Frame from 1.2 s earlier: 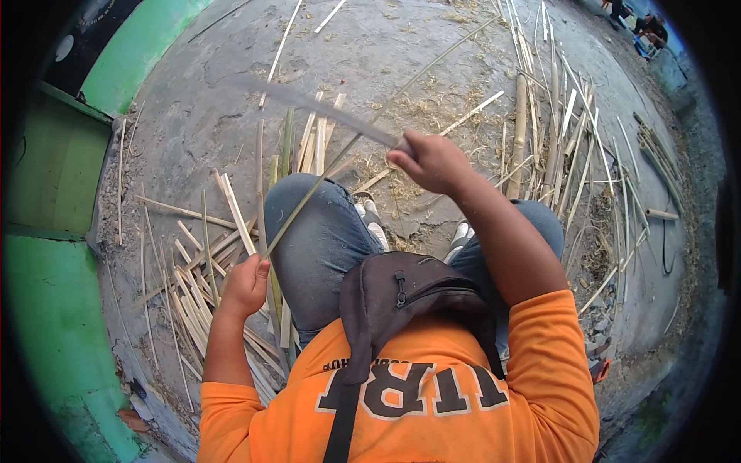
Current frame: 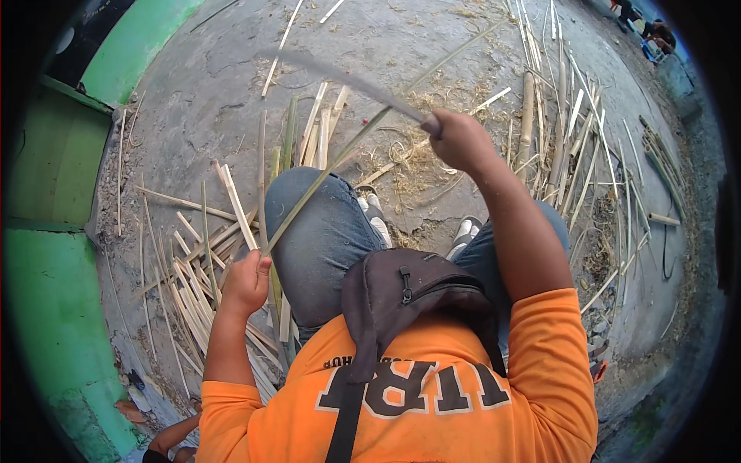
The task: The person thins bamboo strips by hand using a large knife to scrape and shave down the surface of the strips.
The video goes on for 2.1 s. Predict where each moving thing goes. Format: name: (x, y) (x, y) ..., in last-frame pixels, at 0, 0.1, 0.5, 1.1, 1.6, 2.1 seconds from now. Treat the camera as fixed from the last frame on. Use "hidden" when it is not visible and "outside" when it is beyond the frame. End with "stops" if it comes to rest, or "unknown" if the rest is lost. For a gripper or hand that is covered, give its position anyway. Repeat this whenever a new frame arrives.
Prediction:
large curved knife: (357, 83) (382, 74) (362, 77) (370, 70) (381, 74) (337, 112)

